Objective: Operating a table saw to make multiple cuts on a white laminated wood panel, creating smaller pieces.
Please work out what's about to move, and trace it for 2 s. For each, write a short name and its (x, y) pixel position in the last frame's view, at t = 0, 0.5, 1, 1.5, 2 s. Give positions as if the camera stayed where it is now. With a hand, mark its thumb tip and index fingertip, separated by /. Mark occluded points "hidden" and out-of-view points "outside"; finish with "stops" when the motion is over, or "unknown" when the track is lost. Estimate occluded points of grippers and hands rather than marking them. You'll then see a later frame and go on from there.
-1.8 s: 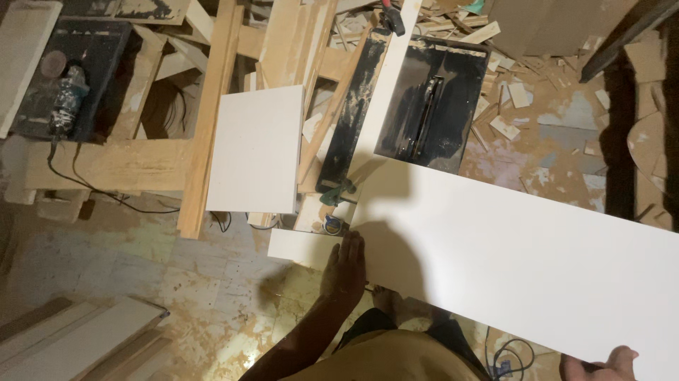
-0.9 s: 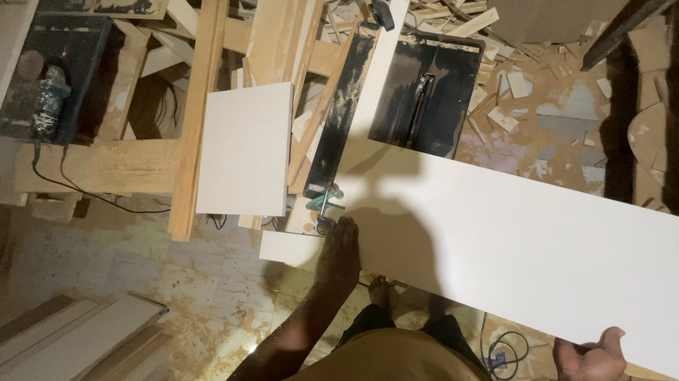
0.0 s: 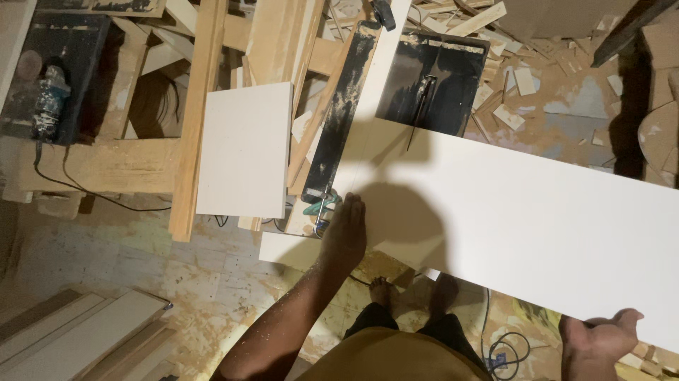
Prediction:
long white laminated panel: (515, 225) (515, 203) (519, 181) (521, 162) (521, 144)
left hand: (362, 230)/(362, 203) (367, 209)/(368, 184) (368, 187)/(372, 163) (368, 170)/(377, 149) (373, 157)/(381, 133)
right hand: (640, 307)/(620, 304) (644, 285)/(612, 310) (656, 263)/(624, 276) (668, 240)/(640, 252) (651, 204)/(626, 214)

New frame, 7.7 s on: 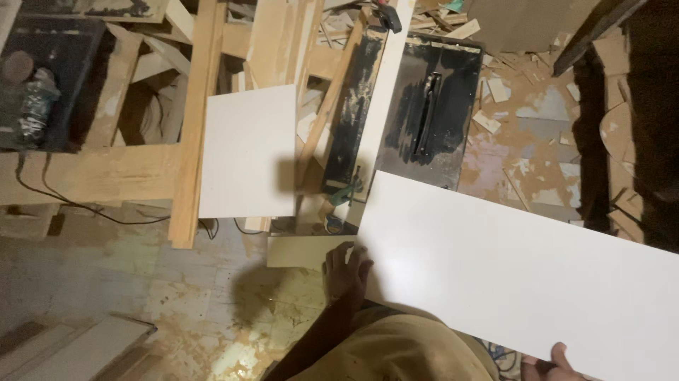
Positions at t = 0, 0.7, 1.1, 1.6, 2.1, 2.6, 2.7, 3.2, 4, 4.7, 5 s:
long white laminated panel: (520, 280) (521, 255) (521, 248) (520, 237) (522, 227) (526, 212) (527, 210) (542, 191) (549, 169) (566, 153) (571, 146)
left hand: (370, 260)/(361, 249) (369, 279)/(366, 235) (364, 263)/(365, 226) (366, 252)/(367, 217) (365, 233)/(370, 206) (379, 216)/(375, 190) (382, 212)/(376, 187) (386, 195)/(382, 172) (374, 165)/(371, 146) (382, 158)/(384, 141) (386, 148)/(388, 131)
right hand: (535, 359)/(528, 343) (556, 314)/(535, 318) (558, 303)/(536, 314) (558, 293)/(541, 294) (553, 285)/(545, 286) (550, 272)/(550, 274) (550, 268)/(549, 268) (556, 249)/(556, 251) (557, 225)/(557, 226) (558, 204)/(551, 205) (560, 200)/(554, 200)

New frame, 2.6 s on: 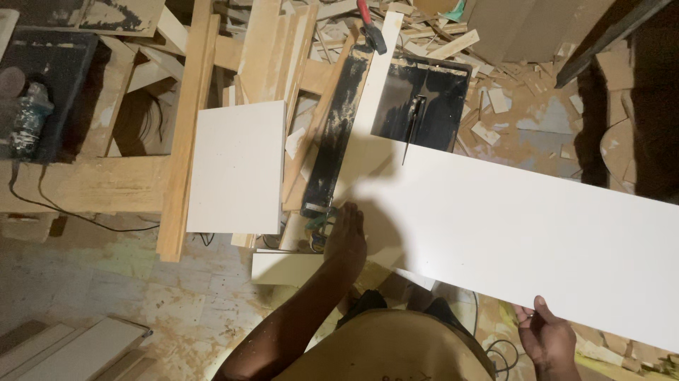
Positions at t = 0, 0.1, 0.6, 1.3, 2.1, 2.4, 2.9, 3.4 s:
long white laminated panel: (512, 239) (513, 237) (527, 220) (537, 196) (555, 180) (560, 173) (562, 159) (563, 149)
left hand: (363, 238)/(360, 212) (366, 234)/(361, 208) (369, 219)/(366, 194) (360, 184)/(358, 165) (369, 177)/(372, 159) (372, 169)/(375, 150) (374, 160)/(379, 137) (371, 159)/(382, 128)
right hand: (537, 301)/(537, 302) (537, 296)/(537, 296) (544, 277)/(544, 278) (546, 252)/(546, 252) (547, 231)/(540, 231) (550, 225)/(545, 225) (554, 212)/(547, 213) (554, 203)/(549, 204)

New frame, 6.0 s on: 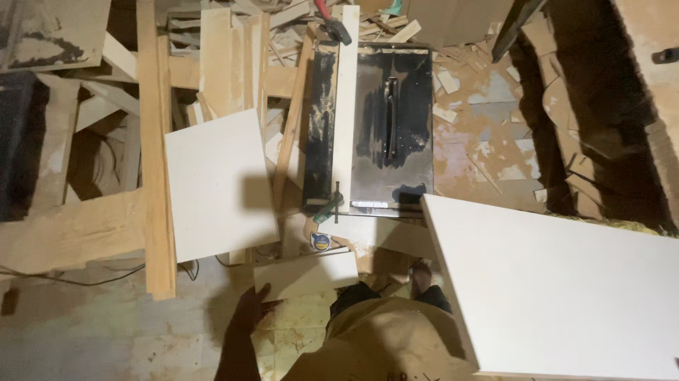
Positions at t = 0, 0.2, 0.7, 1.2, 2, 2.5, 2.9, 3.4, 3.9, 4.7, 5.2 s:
long white laminated panel: (557, 291) (545, 285) (516, 261) (502, 251) (500, 250) (505, 238) (507, 230) (507, 218) (506, 208) (505, 181) (507, 165)
left hand: (270, 283)/(271, 284) (284, 276)/(269, 271) (398, 285)/(377, 239) (383, 285)/(362, 234) (362, 283)/(360, 260) (360, 280)/(356, 251) (371, 275)/(357, 245) (364, 261)/(356, 232) (363, 246)/(358, 220) (365, 215)/(358, 192) (361, 196)/(356, 175)
right hand: (675, 313)/outside (635, 342)/(649, 316) (550, 307)/(544, 304) (576, 309)/(584, 314) (556, 303)/(539, 294) (555, 287)/(544, 280) (555, 279)/(550, 284) (553, 267)/(543, 269) (551, 254)/(541, 256) (541, 229)/(537, 228) (538, 213)/(538, 214)

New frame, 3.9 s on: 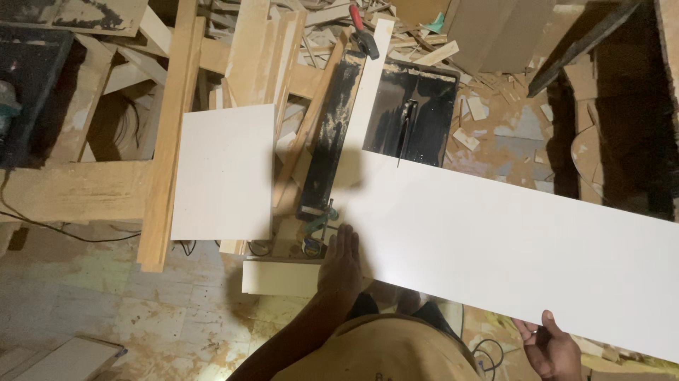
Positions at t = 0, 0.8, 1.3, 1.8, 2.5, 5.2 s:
long white laminated panel: (509, 254) (514, 225) (520, 209) (522, 192) (522, 169) hidden
left hand: (354, 261)/(355, 233) (363, 231)/(361, 206) (363, 209)/(363, 188) (337, 188)/(350, 165) (370, 173)/(373, 153) (166, 178)/(179, 192)
right hand: (547, 310)/(536, 309) (543, 281)/(539, 279) (542, 264)/(543, 265) (539, 245)/(539, 243) (542, 223)/(545, 223) unknown

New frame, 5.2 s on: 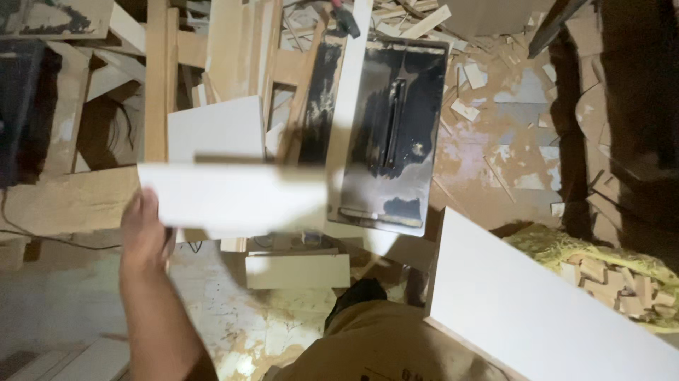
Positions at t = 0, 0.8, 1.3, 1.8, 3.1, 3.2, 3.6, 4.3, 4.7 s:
long white laminated panel: hidden (519, 298) (494, 277) (497, 267) (502, 237) (502, 235) (505, 224) (505, 192) (510, 174)
narrow white laminated strip: (233, 198) (296, 276) (284, 275) stops
left hand: (155, 187)/(171, 200) (285, 262)/(279, 248) (349, 297)/(336, 250) (360, 301)/(346, 263) (352, 262)/(349, 234) (350, 259)/(348, 232) (353, 246)/(350, 219) (357, 215)/(353, 189) (354, 195)/(355, 175)

